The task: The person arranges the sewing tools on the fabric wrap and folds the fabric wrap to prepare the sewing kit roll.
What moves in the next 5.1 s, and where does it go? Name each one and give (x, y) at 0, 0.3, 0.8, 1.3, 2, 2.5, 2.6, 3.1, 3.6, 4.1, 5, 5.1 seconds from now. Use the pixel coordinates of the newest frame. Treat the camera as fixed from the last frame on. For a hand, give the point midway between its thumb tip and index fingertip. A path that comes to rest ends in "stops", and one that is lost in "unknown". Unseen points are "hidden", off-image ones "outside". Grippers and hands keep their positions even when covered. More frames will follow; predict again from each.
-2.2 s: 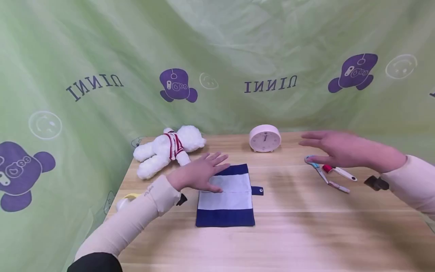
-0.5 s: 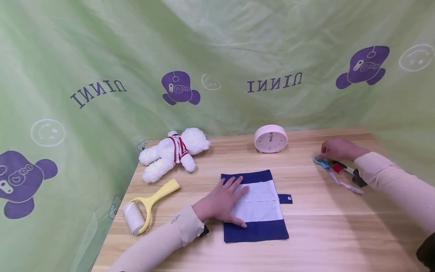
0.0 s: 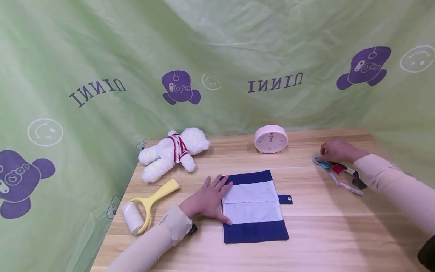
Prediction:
blue-handled scissors: (326, 168) (326, 167) (325, 162) (313, 136) (263, 136) (230, 175) (229, 178) (229, 184) (230, 192) (230, 198) (230, 203) (230, 204)
right hand: (321, 160) (321, 159) (319, 153) (318, 125) (270, 124) (229, 162) (229, 166) (228, 172) (229, 178) (230, 186) (229, 192) (229, 192)

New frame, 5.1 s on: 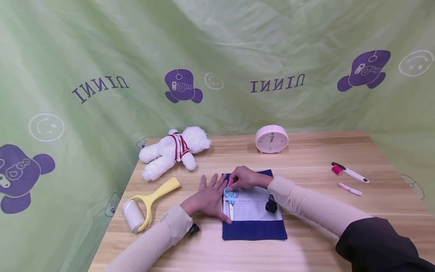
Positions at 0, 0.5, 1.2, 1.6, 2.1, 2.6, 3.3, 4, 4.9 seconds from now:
red thread spool: (337, 170) (337, 170) (337, 170) (337, 170) (337, 170) (337, 170) (336, 170) (304, 162) (242, 182)
right hand: (230, 191) (231, 192) (345, 141) (362, 169) unknown

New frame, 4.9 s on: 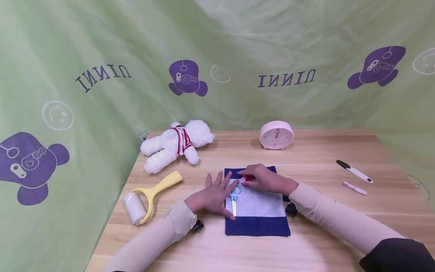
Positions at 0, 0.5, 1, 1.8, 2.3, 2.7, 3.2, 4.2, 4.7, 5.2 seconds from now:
red thread spool: (247, 179) (248, 185) (246, 190) (246, 191) stops
right hand: (242, 182) (245, 187) (245, 192) (247, 189) (244, 188) (243, 189) (245, 189) (244, 190) (245, 192) (308, 158)

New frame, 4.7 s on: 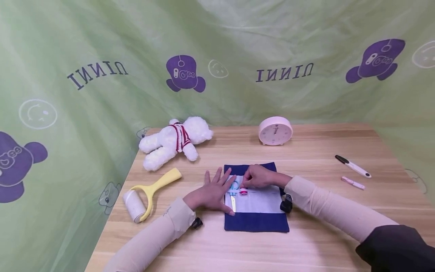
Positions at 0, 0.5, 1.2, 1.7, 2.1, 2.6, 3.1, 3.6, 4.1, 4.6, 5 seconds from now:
white thread snips with black tip: (353, 166) (353, 166) (353, 166) (354, 162) (347, 142) (294, 141) (257, 165) (252, 171) (252, 180) (251, 184) (252, 185)
right hand: (244, 188) (306, 153) (363, 170) (364, 168) (353, 141) (301, 131) (257, 156) (252, 161) (251, 168) (251, 172) (252, 174)

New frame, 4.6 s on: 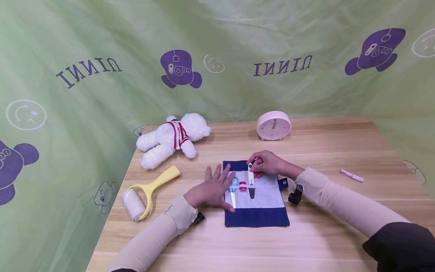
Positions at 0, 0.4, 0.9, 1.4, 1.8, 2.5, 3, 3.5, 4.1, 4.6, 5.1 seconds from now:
white thread snips with black tip: (251, 181) (252, 182) (252, 189) (253, 190) stops
pink seam ripper: (351, 175) (351, 175) (351, 175) (351, 175) (351, 175) (351, 175) (350, 172) (340, 162) (294, 148) (265, 170) (258, 176)
right hand: (250, 168) (251, 171) (252, 177) (253, 180) (253, 181) (350, 140) (349, 176) (339, 165) (292, 149) (262, 167) (257, 174)

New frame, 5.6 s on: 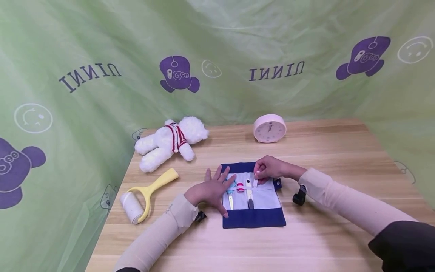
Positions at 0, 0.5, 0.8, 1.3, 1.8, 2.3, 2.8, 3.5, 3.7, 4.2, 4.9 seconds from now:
navy and white fabric wrap: (251, 193) (251, 193) (251, 193) (251, 193) (251, 193) (251, 193) (251, 193) (251, 193) (251, 193) (251, 193) (261, 197)
pink seam ripper: (256, 179) (255, 181) (255, 181) (255, 182) (257, 184) (256, 187) (256, 189) (256, 192) (259, 190) stops
right hand: (257, 178) (255, 181) (256, 182) (255, 185) (257, 187) (256, 190) (256, 186) (257, 184) (264, 182) (277, 247) (293, 191)

